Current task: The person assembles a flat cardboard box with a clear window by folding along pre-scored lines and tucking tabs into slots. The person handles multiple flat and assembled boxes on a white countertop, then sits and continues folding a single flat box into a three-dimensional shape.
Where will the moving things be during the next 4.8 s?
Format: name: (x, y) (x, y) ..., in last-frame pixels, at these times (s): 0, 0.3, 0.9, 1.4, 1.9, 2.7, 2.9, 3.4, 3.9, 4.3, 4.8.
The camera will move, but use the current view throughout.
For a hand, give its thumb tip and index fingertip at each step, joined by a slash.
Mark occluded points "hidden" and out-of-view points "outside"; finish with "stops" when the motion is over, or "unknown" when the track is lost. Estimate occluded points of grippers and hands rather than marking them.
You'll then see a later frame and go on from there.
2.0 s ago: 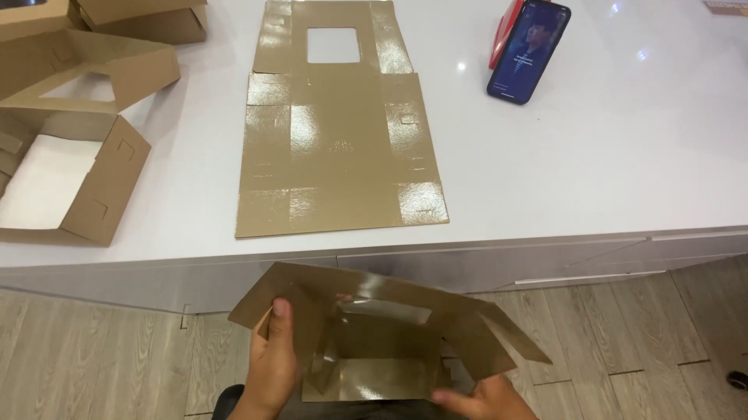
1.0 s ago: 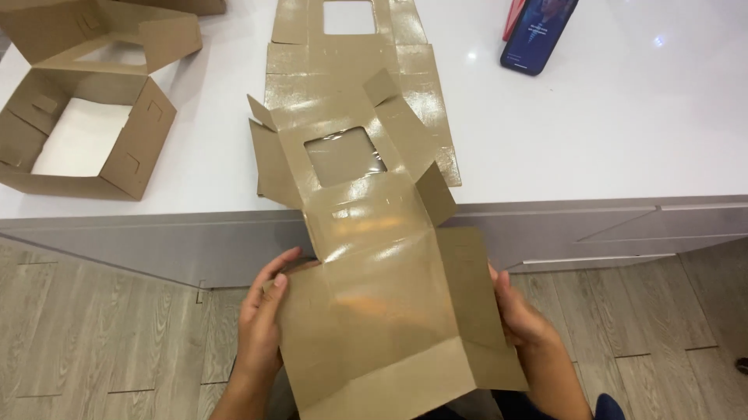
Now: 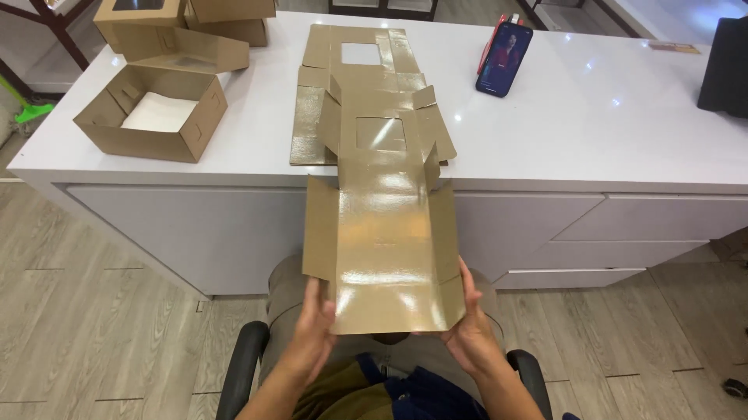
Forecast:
brown cardboard box blank with clear window: (381, 196) (383, 196) (377, 165) (382, 162) (391, 151) (387, 171) (391, 162) (402, 159) (410, 157) (402, 160) (396, 178)
left hand: (326, 302)/(326, 260) (355, 292)/(344, 270) (353, 256)/(361, 260) (358, 225)/(361, 242) (384, 280)/(373, 238) (374, 301)/(364, 262) (364, 293)/(343, 247) (367, 250)/(351, 229) (375, 229)/(362, 208) (358, 240)/(349, 218) (349, 255)/(343, 232)
right hand: (480, 291)/(447, 258) (445, 311)/(449, 252) (448, 265)/(445, 240) (423, 290)/(407, 269) (434, 276)/(438, 239) (446, 289)/(444, 261) (448, 277)/(447, 260) (439, 252)/(454, 234) (454, 226)/(451, 222) (462, 238)/(446, 233) (453, 255)/(443, 241)

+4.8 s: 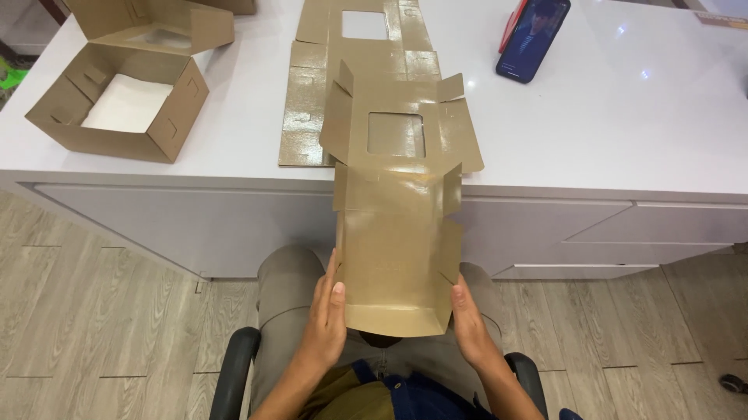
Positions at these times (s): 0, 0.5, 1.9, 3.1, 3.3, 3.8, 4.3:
brown cardboard box blank with clear window: (395, 192) (363, 192) (441, 219) (380, 216) (385, 210) (380, 206) (386, 209)
left hand: (339, 285)/(334, 251) (349, 303)/(322, 264) (402, 347)/(409, 345) (361, 338)/(368, 335) (371, 342)/(374, 342) (382, 345)/(378, 345) (381, 340)/(377, 345)
right hand: (456, 285)/(445, 260) (440, 344)/(435, 329) (422, 359)/(420, 344) (400, 332)/(393, 335) (396, 333)/(389, 332) (401, 336)/(390, 325) (396, 351)/(395, 339)

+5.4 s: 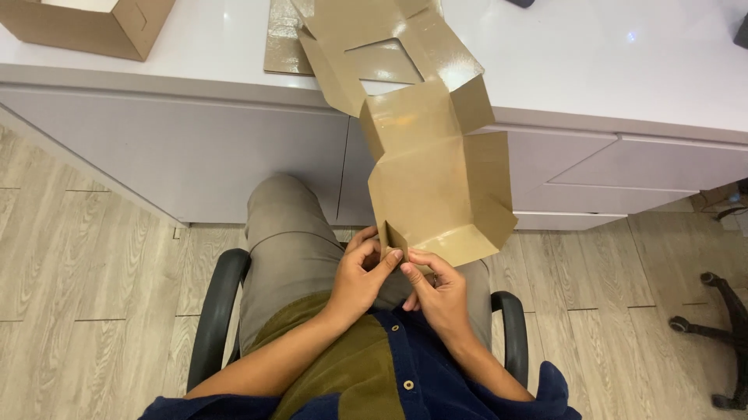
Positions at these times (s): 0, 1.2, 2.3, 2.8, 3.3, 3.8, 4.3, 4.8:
brown cardboard box blank with clear window: (415, 126) (383, 119) (363, 117) (364, 115) (384, 110) (413, 107) (384, 125) (397, 134)
left hand: (400, 252)/(395, 256) (358, 242)/(356, 242) (368, 257)/(361, 229) (395, 273)/(384, 230) (404, 273)/(411, 239) (400, 270)/(404, 233) (338, 220)/(326, 212) (352, 230)/(343, 198)
right hand: (405, 264)/(405, 255) (369, 254)/(360, 241) (385, 254)/(366, 236) (411, 244)/(389, 239) (415, 249)/(412, 236) (409, 257)/(410, 234) (484, 273)/(474, 269) (461, 258)/(470, 233)

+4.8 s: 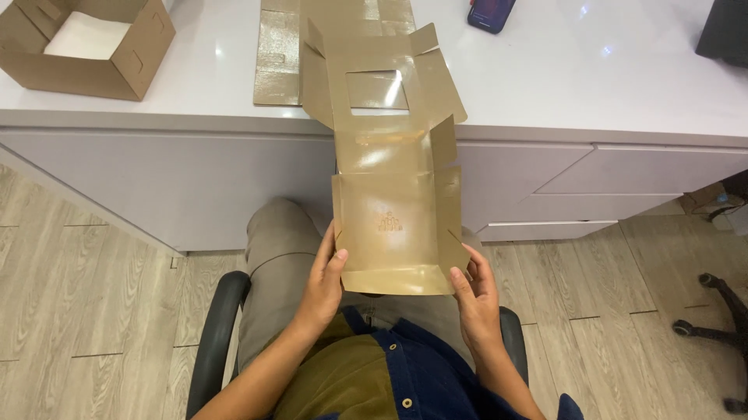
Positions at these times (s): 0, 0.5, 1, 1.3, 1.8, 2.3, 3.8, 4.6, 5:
brown cardboard box blank with clear window: (383, 155) (377, 144) (383, 134) (384, 141) (382, 150) (359, 149) (384, 141) (337, 149) (329, 148)
left hand: (344, 249)/(336, 218) (338, 237)/(325, 205) (344, 223)/(325, 196) (337, 234)/(329, 210) (322, 243)/(316, 217) (397, 280)/(398, 264) (393, 290)/(403, 259) (368, 289)/(365, 263) (364, 292)/(363, 260)
right hand: (452, 270)/(460, 246) (451, 249)/(439, 246) (430, 246)/(423, 234) (447, 239)/(434, 230) (446, 259)/(438, 256) (429, 269)/(428, 264) (416, 292)/(423, 274) (390, 280)/(397, 257) (381, 288)/(389, 255)

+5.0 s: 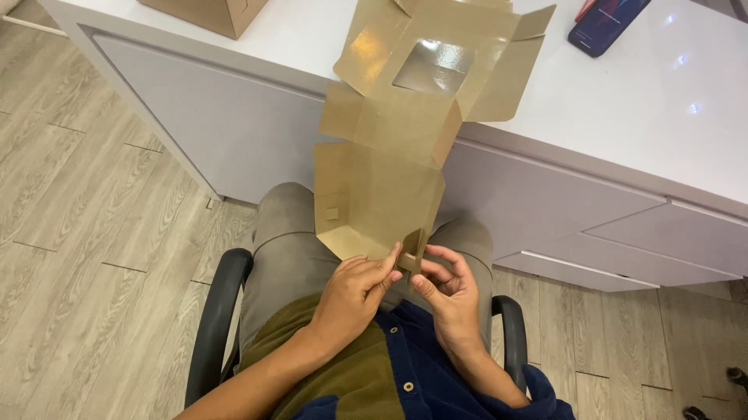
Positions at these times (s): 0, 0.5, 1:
brown cardboard box blank with clear window: (401, 128) (407, 164) (434, 150)
left hand: (397, 277)/(404, 246) (428, 305)/(438, 277) (424, 310)/(433, 283)
right hand: (413, 278)/(428, 249) (437, 289)/(458, 271) (431, 293)/(453, 280)

